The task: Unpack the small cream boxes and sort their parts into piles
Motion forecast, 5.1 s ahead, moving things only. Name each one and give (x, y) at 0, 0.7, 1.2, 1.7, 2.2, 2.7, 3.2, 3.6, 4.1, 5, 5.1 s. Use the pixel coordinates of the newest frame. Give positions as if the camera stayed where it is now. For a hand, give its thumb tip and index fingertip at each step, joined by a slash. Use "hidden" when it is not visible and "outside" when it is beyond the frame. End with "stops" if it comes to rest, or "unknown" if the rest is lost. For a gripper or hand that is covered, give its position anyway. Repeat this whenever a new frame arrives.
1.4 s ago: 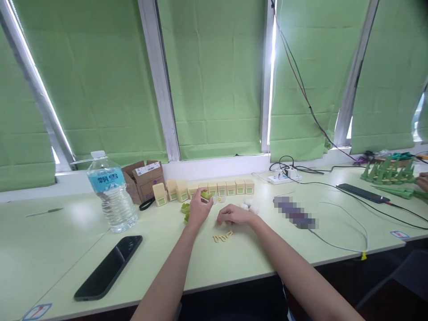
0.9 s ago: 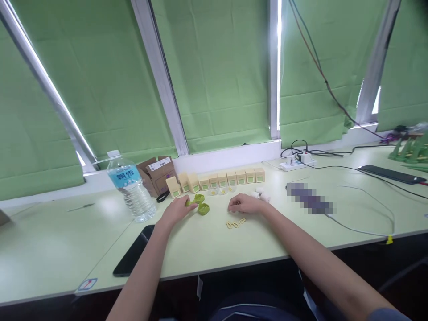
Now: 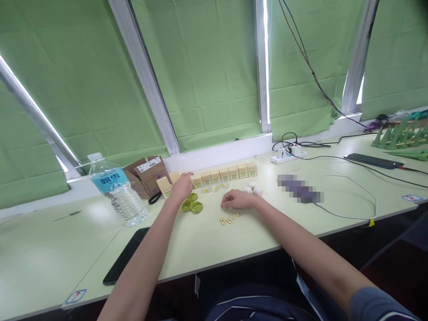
small cream box: (197, 181) (195, 178) (215, 169) (221, 182) (221, 184) (225, 184) (225, 188) stops
left hand: (191, 183)/(194, 177) (197, 184)/(197, 180) (217, 168)/(209, 161) (213, 182)/(213, 180) (213, 183)/(215, 180) (217, 183)/(216, 184) (224, 189)/(215, 186) (229, 197)/(221, 191) (228, 198)/(221, 191) (229, 197)/(217, 189) (228, 196)/(217, 187)
right hand: (224, 207)/(223, 209) (224, 206)/(222, 207) (220, 191)/(224, 175) (223, 192)/(224, 177) (224, 187)/(223, 174) (224, 191)/(222, 178) (226, 197)/(220, 183) (229, 200)/(220, 186) (228, 199)/(223, 187) (225, 202)/(226, 189) (224, 203)/(226, 189)

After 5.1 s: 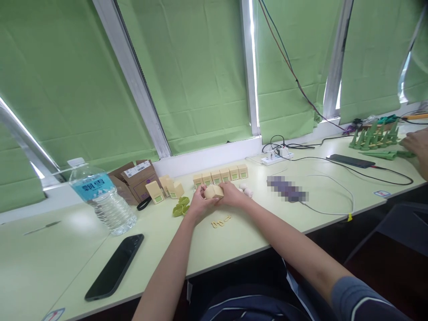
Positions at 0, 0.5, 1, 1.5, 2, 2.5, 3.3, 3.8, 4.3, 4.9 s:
left hand: (219, 199)/(208, 190) (219, 195)/(210, 182) (214, 190)/(204, 176) (213, 192)/(204, 178) (209, 189)/(206, 179) (209, 187)/(206, 180) (220, 200)/(209, 181) (218, 195)/(213, 182) (218, 197)/(216, 187) (218, 200)/(220, 191)
right hand: (216, 206)/(218, 192) (215, 204)/(221, 194) (213, 197)/(216, 187) (213, 199)/(213, 186) (214, 195)/(214, 189) (215, 191)/(211, 189) (217, 190)/(212, 192) (217, 188)/(210, 185) (218, 189)/(212, 192) (220, 189)/(216, 191)

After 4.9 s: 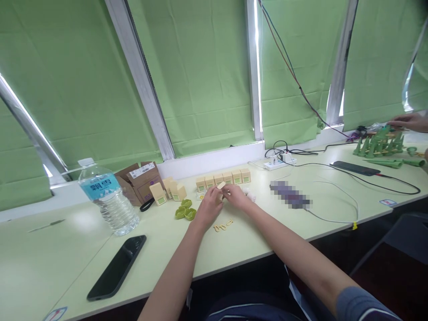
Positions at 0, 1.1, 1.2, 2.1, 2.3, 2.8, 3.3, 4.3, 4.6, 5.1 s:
small cream box: (219, 191) (211, 190) (211, 190) (213, 192) (210, 194) (214, 198) (216, 201) (190, 186) stops
left hand: (221, 203)/(224, 194) (218, 199)/(208, 180) (218, 199)/(208, 180) (217, 199)/(214, 182) (216, 199)/(211, 184) (221, 199)/(209, 194) (220, 196)/(210, 190) (187, 182)/(188, 180) (183, 179)/(185, 174) (174, 185)/(178, 179)
right hand: (223, 192)/(219, 195) (225, 190)/(219, 193) (224, 193)/(217, 196) (221, 191)/(221, 193) (223, 186)/(223, 189) (225, 185)/(227, 191) (229, 180)/(230, 187) (227, 181)/(227, 187) stops

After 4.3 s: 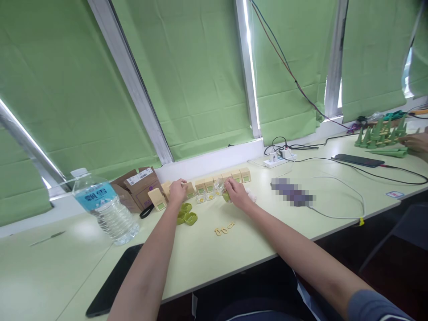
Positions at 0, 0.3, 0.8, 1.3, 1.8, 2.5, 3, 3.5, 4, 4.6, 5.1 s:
small green plastic basket: (226, 197) (226, 197) (225, 198) (225, 199) (224, 203) (223, 204) (223, 204) (224, 204) (224, 201) (219, 197) (217, 196)
clear packet with yellow piece: (219, 187) (219, 186) (218, 186) (217, 188) (215, 195) (187, 194) (183, 193) hidden hidden (190, 204) (190, 204)
left hand: (185, 186)/(187, 183) (181, 183)/(183, 177) (173, 190)/(177, 183) (157, 191)/(156, 182) (219, 199)/(220, 191) (182, 188)/(187, 194) (184, 185)/(181, 189) unknown
right hand: (226, 182)/(226, 189) (225, 183)/(227, 190) (224, 184)/(225, 191) (224, 185)/(225, 192) (221, 190)/(223, 197) (221, 193)/(219, 197) (221, 193)/(219, 198) (221, 193)/(220, 198) (223, 191)/(221, 197) (220, 191)/(219, 191) (217, 199)/(216, 191)

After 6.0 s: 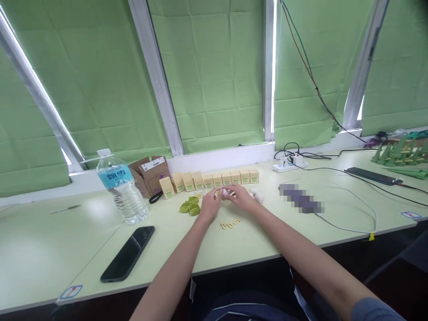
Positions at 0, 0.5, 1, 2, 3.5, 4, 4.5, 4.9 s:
small white toy bun: (226, 193) (227, 195) (227, 195) (245, 194) hidden (249, 195) stops
left hand: (223, 191)/(224, 190) (224, 193)/(226, 192) (223, 194)/(227, 193) (222, 192)/(225, 191) (222, 195)/(223, 192) (221, 197)/(225, 197) (222, 201)/(226, 187) (228, 201)/(229, 191)
right hand: (225, 196)/(221, 189) (224, 200)/(221, 192) (225, 197)/(225, 194) (245, 189)/(244, 188) (225, 191)/(224, 194) (224, 200)/(226, 202) (227, 198)/(226, 198) (227, 197)/(228, 197)

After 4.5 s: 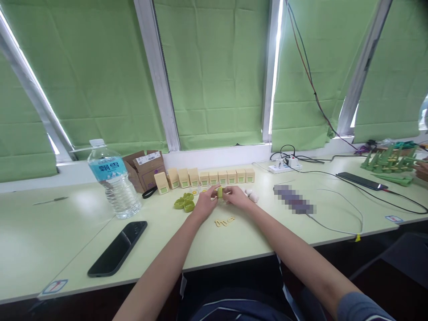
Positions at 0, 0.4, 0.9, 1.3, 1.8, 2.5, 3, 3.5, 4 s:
small green plastic basket: (219, 193) (220, 193) (210, 189) (214, 191) (214, 191) (174, 200) (176, 211) stops
small yellow clip: hidden hidden (225, 202) (264, 249) (264, 249) (264, 249) (264, 249) (263, 247) hidden
left hand: (217, 199)/(222, 186) (224, 199)/(225, 190) (216, 195)/(213, 186) (218, 196)/(216, 187) (217, 195)/(214, 187) (182, 202)/(175, 204) (183, 215)/(175, 217) (260, 258)/(257, 249) (235, 220)/(232, 223)
right hand: (222, 196)/(221, 196) (223, 195)/(224, 196) (224, 190)/(225, 198) (223, 204)/(224, 209) (222, 204)/(224, 209) (221, 204)/(223, 209) stops

